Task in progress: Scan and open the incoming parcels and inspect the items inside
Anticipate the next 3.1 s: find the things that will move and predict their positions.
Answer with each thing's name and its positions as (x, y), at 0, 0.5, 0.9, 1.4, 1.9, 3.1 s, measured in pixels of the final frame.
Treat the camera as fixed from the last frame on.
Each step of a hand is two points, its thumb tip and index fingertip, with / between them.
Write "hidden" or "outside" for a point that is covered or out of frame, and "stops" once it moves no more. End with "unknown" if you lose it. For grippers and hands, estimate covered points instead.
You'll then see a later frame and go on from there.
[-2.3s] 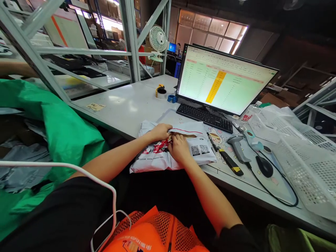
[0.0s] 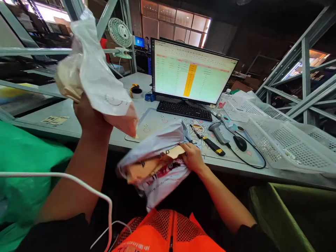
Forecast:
frosted pouch with cream-colored item: hidden (163, 141) (160, 139) (154, 135) (159, 132) (158, 133)
gray handheld barcode scanner: (218, 132) (218, 132) (218, 132) (218, 132) (217, 130) (212, 128)

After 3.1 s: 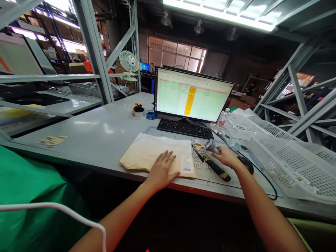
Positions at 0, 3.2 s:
gray handheld barcode scanner: (215, 148) (222, 153)

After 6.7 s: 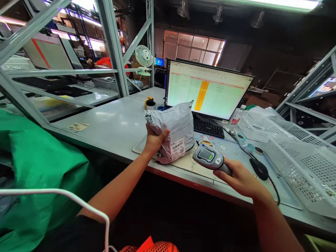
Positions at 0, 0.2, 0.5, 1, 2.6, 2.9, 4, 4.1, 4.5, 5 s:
black and yellow utility knife: (225, 169) (225, 169) (225, 169) (225, 169) (225, 169) (222, 161) (234, 163) (234, 165) (223, 164) hidden
gray handheld barcode scanner: (211, 159) (219, 143) (225, 144) (228, 149) stops
gray mailer bag with red print and shipping label: (172, 132) (172, 133) (157, 132) (160, 134) (175, 147) (174, 145) (176, 148) (176, 149) (179, 150) (180, 152)
left hand: (171, 132)/(156, 119) (172, 148)/(161, 132) (160, 141)/(154, 135) (160, 143)/(155, 141) (163, 156)/(165, 140) (162, 149)/(150, 134) (161, 152)/(154, 144) (164, 145)/(157, 136) (180, 145)/(178, 145) (182, 150)/(179, 144)
right hand: (213, 170)/(215, 171) (217, 152)/(220, 151) (225, 151)/(229, 149) (209, 133)/(210, 127) unknown

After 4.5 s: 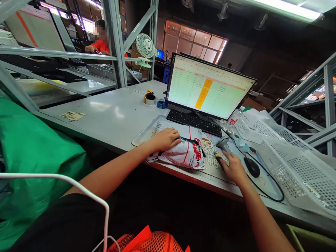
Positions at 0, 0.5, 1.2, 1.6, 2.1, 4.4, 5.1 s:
gray mailer bag with red print and shipping label: (180, 146) (180, 147) (182, 151) (179, 148) (178, 159) hidden hidden
white beauty product box: hidden hidden hidden (181, 138) (181, 138) (180, 133) (188, 153)
left hand: (182, 140)/(179, 140) (183, 145)/(180, 139) (185, 148)/(178, 149) (186, 150)/(177, 154) (165, 166)/(161, 175) (174, 131)/(166, 123) (185, 170)/(188, 160)
right hand: (220, 157)/(220, 150) (184, 138)/(182, 127) (179, 131)/(180, 127) (181, 125)/(182, 125) (179, 126)/(179, 127) (335, 220)/(333, 213) (222, 147)/(224, 148)

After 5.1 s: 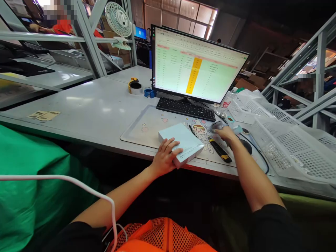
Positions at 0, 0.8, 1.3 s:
white beauty product box: (182, 143) (168, 125) (165, 117)
left hand: (180, 160)/(182, 150) (164, 123)/(151, 112) (159, 129)/(148, 117)
right hand: (215, 132)/(218, 133) (217, 130)/(220, 127) (208, 117)/(212, 114)

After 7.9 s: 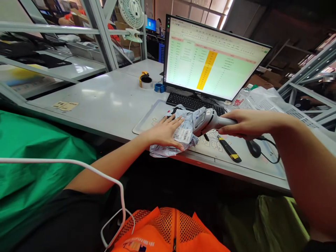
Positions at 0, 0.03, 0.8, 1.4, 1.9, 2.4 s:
gray handheld barcode scanner: (211, 121) (211, 121) (230, 124) (231, 133) stops
left hand: (184, 149)/(185, 119) (182, 148)/(183, 119) (188, 154)/(190, 130) (187, 149)/(191, 131) (187, 151)/(190, 131) (181, 142)/(190, 133)
right hand: (217, 130)/(224, 126) (216, 132)/(225, 129) (228, 129)/(233, 127) (209, 114)/(210, 111) (207, 112)/(209, 109) (208, 113)/(208, 108)

